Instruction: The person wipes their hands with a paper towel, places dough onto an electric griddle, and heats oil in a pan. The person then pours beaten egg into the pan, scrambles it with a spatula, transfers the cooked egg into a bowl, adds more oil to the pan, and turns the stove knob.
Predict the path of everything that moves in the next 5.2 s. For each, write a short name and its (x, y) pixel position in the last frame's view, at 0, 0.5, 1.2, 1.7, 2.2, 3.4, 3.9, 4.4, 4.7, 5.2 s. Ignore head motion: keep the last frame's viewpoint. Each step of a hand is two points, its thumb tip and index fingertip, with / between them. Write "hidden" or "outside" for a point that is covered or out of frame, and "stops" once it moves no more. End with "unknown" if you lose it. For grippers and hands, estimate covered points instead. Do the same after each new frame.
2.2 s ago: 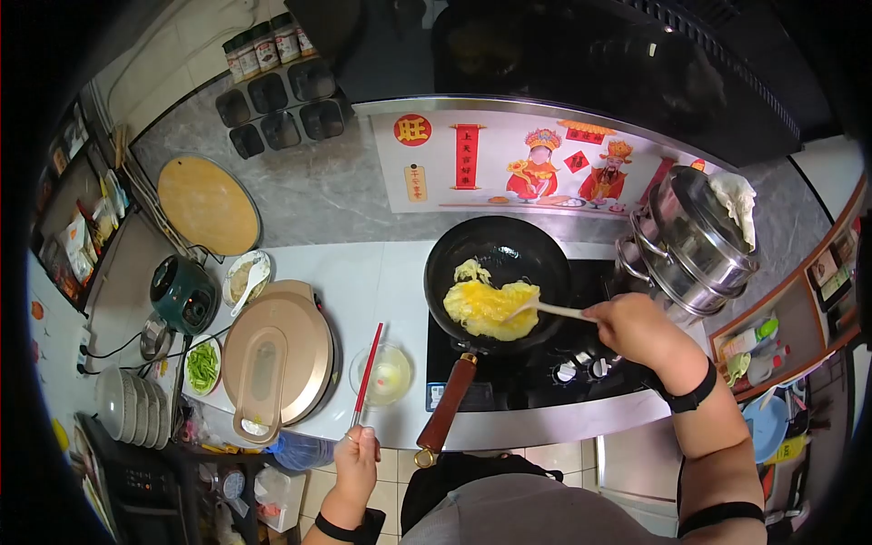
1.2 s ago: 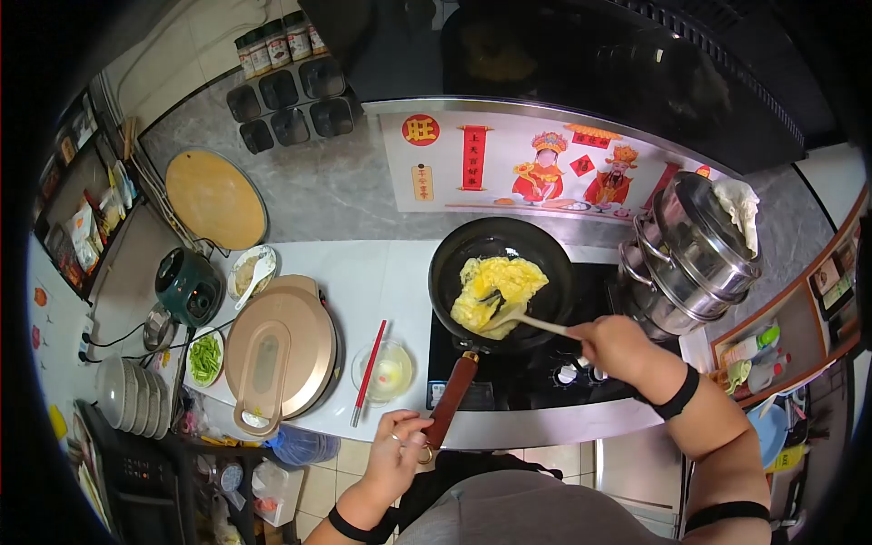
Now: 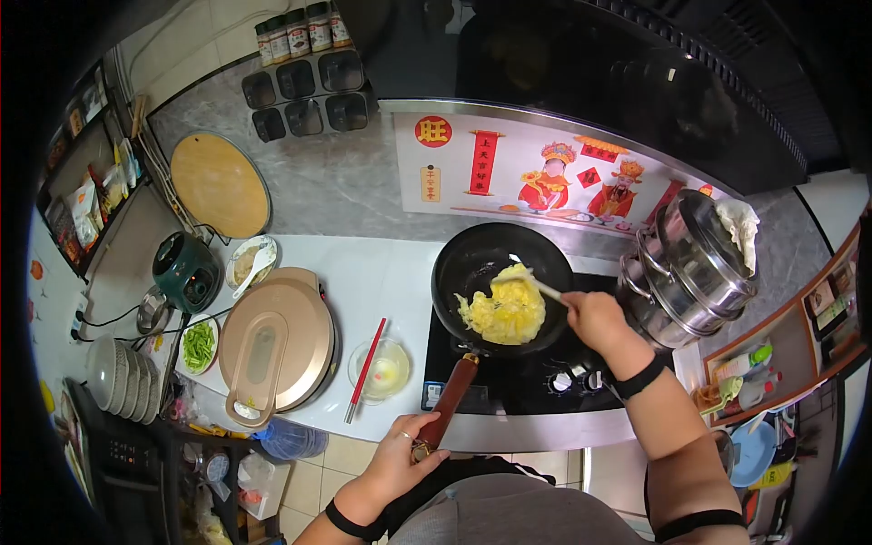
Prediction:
cream spatula: (540, 286) (535, 283) (531, 279) (546, 263) (529, 308) (541, 304) (520, 309) (531, 309) (519, 306) (541, 293)
yellow scrambled egg: (505, 309) (509, 307) (518, 284) (499, 299) (493, 308) (497, 316) (486, 308) (490, 300) (492, 301) (507, 302)
left hand: (445, 455)/(436, 417) (443, 455)/(436, 413) (412, 440)/(410, 402) (387, 421)/(390, 430) (389, 427)/(392, 432) (403, 440)/(408, 420) (403, 441)/(410, 413) (407, 443)/(414, 407) stops
right hand: (572, 311)/(565, 302) (565, 308)/(561, 299) (571, 303)/(563, 295) (577, 293)/(570, 284) (572, 325)/(564, 316) (590, 314)/(581, 307) (570, 328)/(559, 317) (571, 333)/(561, 321) (565, 326)/(554, 315) (580, 313)/(572, 306)

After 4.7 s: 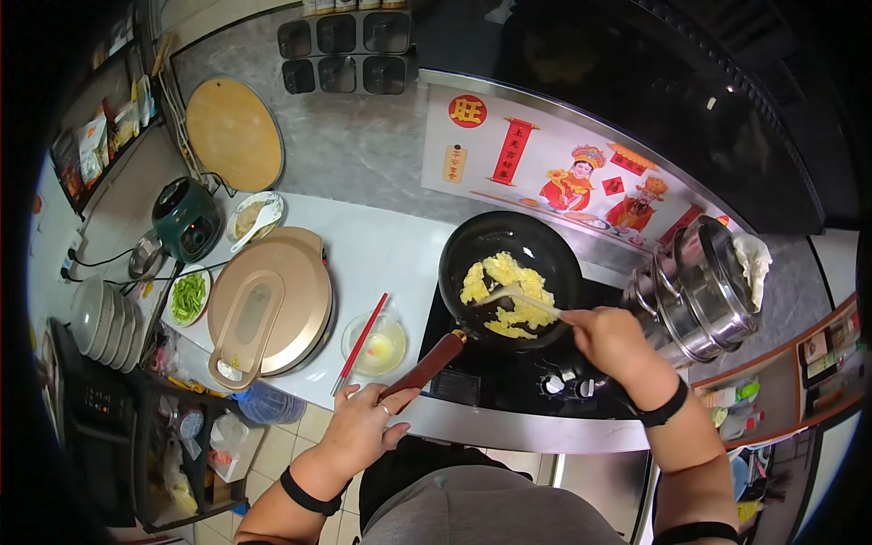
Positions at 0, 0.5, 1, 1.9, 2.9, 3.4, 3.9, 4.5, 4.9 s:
cream spatula: (534, 302) (555, 292) (542, 310) (552, 315) (558, 319) (572, 296) (543, 309) (535, 283) (560, 302)
pair of red chopsticks: (360, 343) (360, 343) (360, 343) (360, 343) (372, 329) (362, 324) (352, 349) (389, 329) (444, 332)
yellow scrambled egg: (508, 293) (520, 296) (517, 301) (493, 312) (512, 307) (515, 269) (513, 298) (520, 274) (525, 284)
left hand: (403, 429)/(415, 392) (404, 432)/(414, 394) (405, 431)/(416, 393) (406, 433)/(415, 395) (361, 355)/(351, 347) (354, 359)/(354, 361) (366, 379)/(374, 382) (395, 356)/(403, 374) (435, 364)/(441, 376)
right hand: (578, 330)/(568, 317) (591, 319)/(584, 310) (585, 333)/(577, 324) (596, 328)/(585, 317) (594, 344)/(586, 332) (603, 317)/(597, 307) (581, 329)/(571, 318) (569, 312)/(563, 303) (593, 335)/(588, 323)

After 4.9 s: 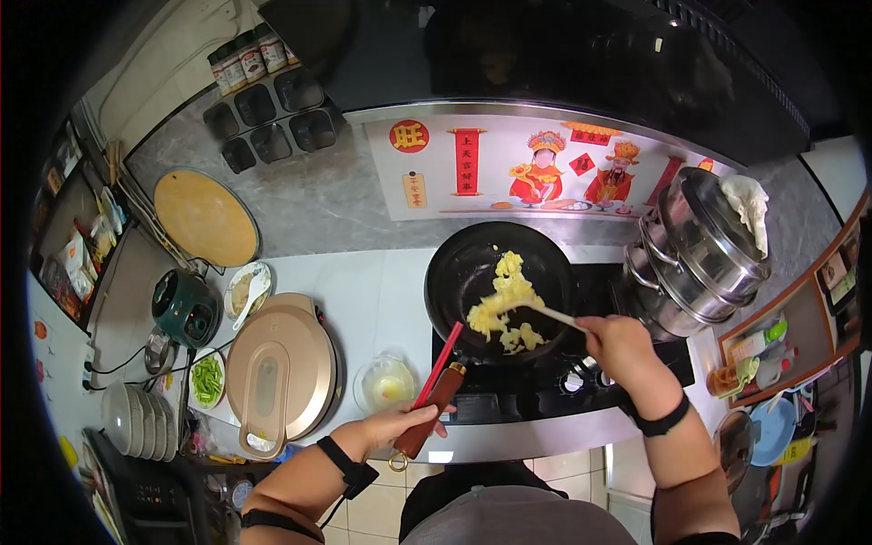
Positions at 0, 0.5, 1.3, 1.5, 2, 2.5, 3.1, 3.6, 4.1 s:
black wok with wooden handle: (499, 293) (497, 292) (461, 317) (396, 326) (296, 355) (324, 339) (348, 333) stops
cream spatula: (546, 311) (545, 316) (489, 293) (444, 336) (392, 360) (406, 387) (415, 401) (405, 396) (416, 396)
pair of red chopsticks: (436, 371) (438, 360) (444, 435) (416, 471) (366, 515) (363, 490) (361, 475) (358, 476) (356, 481)
yellow scrambled egg: (505, 302) (502, 299) (448, 323) (389, 333) (335, 374) (347, 376) (372, 389) (372, 390) (381, 393)
left hand: (434, 404)/(448, 410) (449, 410)/(457, 412) (467, 483)/(467, 478) (446, 503)/(434, 495) (388, 527)/(377, 524) (364, 505)/(348, 495) (352, 489)/(336, 479) (349, 488)/(333, 477) (345, 492)/(328, 481)
right hand: (588, 337)/(581, 325) (585, 353)/(578, 338) (535, 333)/(523, 313) (506, 370)/(490, 352) (461, 393)/(443, 377) (458, 408)/(443, 393) (462, 419)/(448, 408) (462, 416)/(443, 400) (469, 411)/(449, 398)

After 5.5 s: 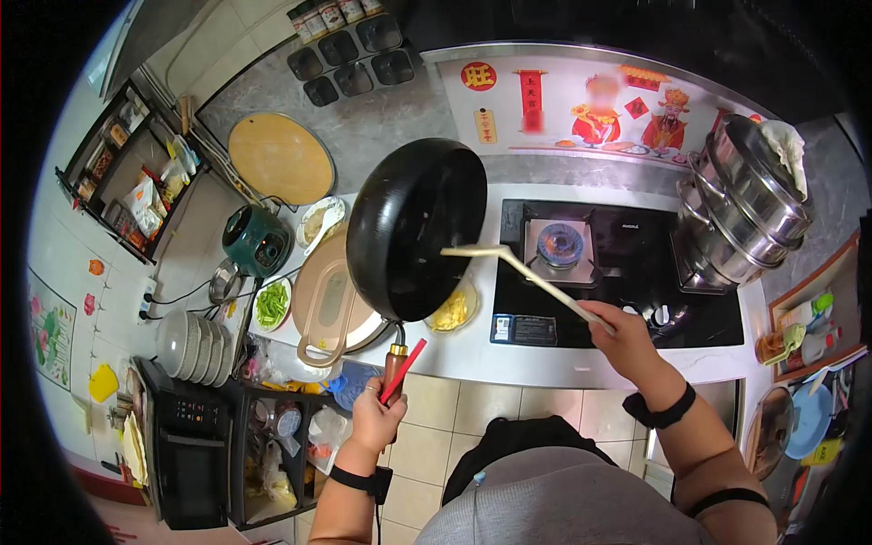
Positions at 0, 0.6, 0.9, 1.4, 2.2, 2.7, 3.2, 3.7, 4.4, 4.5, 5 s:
black wok with wooden handle: (417, 229) (549, 220) (562, 220) stops
cream spatula: (538, 282) (689, 241) (633, 247) (622, 217) (630, 225) (614, 224) (569, 228) (565, 228) (587, 233) (587, 234) (582, 225)
pair of red chopsticks: (401, 373) (515, 290) (533, 280) (541, 280) (406, 342) (412, 334) (411, 338) (407, 342) (410, 343) (409, 344) (419, 339)
left hand: (403, 397)/(391, 383) (533, 344)/(533, 341) (551, 333)/(551, 332) (553, 329)/(554, 331) (432, 370)/(436, 373) (433, 356)/(438, 359) (430, 362)/(437, 365) (427, 366)/(434, 370) (430, 371)/(436, 377) (431, 372)/(436, 378) (441, 367)/(446, 373)
right hand: (591, 328)/(581, 308) (710, 325)/(708, 302) (662, 307)/(660, 282) (646, 252)/(641, 232) (667, 224)/(670, 232) (654, 211)/(652, 220) (623, 224)/(614, 232) (628, 242)/(612, 245) (623, 244)/(618, 252) (622, 246)/(617, 253) (621, 244)/(609, 248)

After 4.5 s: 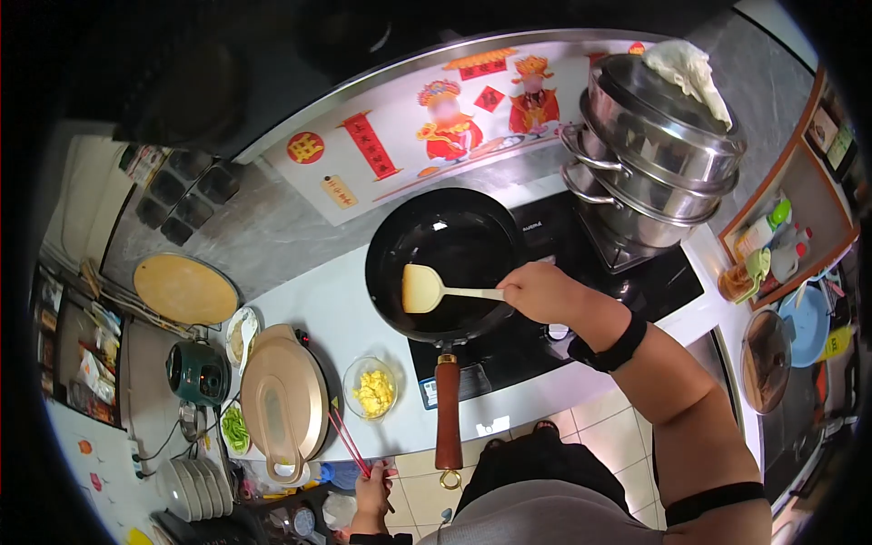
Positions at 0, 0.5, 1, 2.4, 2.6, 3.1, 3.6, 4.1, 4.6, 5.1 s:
cream spatula: (461, 292) (452, 284) (441, 286) (348, 409) (336, 412) (328, 406) (327, 345) (432, 296) (544, 279) (553, 283)
pair of red chopsticks: (349, 443) (353, 438) (354, 447) (346, 430) (350, 420) (359, 405) (334, 354) (326, 319) (327, 308) (326, 304)
clear glass bowl: (371, 387) (371, 387) (371, 387) (371, 387) (371, 387) (373, 387) (347, 335) (330, 328) (336, 321) (339, 326)
yellow scrambled egg: (372, 392) (372, 392) (372, 392) (372, 392) (372, 392) (373, 391) (349, 342) (331, 332) (344, 319) hidden
left hand: (379, 461)/(388, 464) (386, 455)/(393, 457) (384, 463)/(393, 464) (369, 448)/(378, 447) (371, 435)/(379, 435) (379, 416)/(381, 419) (352, 364)/(354, 363) (336, 346)/(328, 349) (334, 332)/(323, 331) (328, 325)/(321, 322)
right hand: (505, 289)/(505, 295) (502, 289)/(493, 294) (494, 293)/(485, 298) (430, 416)/(407, 405) (424, 422)/(396, 409) (406, 418)/(381, 402) (426, 394)/(413, 368) (547, 390)/(540, 355) (632, 394)/(632, 359) (631, 386)/(629, 356)

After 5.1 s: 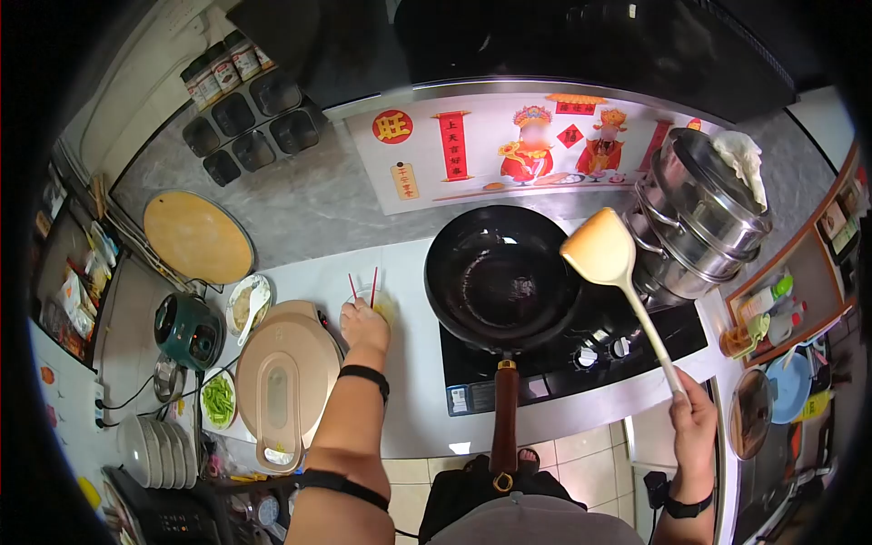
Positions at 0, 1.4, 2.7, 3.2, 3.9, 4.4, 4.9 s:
cream spatula: (636, 305) (579, 322) (521, 340) (508, 331) (470, 384) (463, 402) (495, 400)
pair of red chopsticks: (364, 290) (365, 317) stops
oil bottle with green lid: (744, 337) (746, 336) (589, 287) (604, 280) (583, 268) (553, 251) (609, 231)
left hand: (368, 312)/(359, 308) (594, 390)/(578, 360) (549, 452)/(544, 405) (538, 386)/(526, 375) (440, 425)/(435, 397) (430, 447)/(430, 417) (446, 449)/(444, 422)
right hand: (674, 400)/(674, 376) (751, 338)/(746, 338) (564, 264)/(577, 256) (576, 253)/(593, 243) (550, 243)/(570, 235) (529, 217)/(544, 213) (637, 213)/(630, 231)

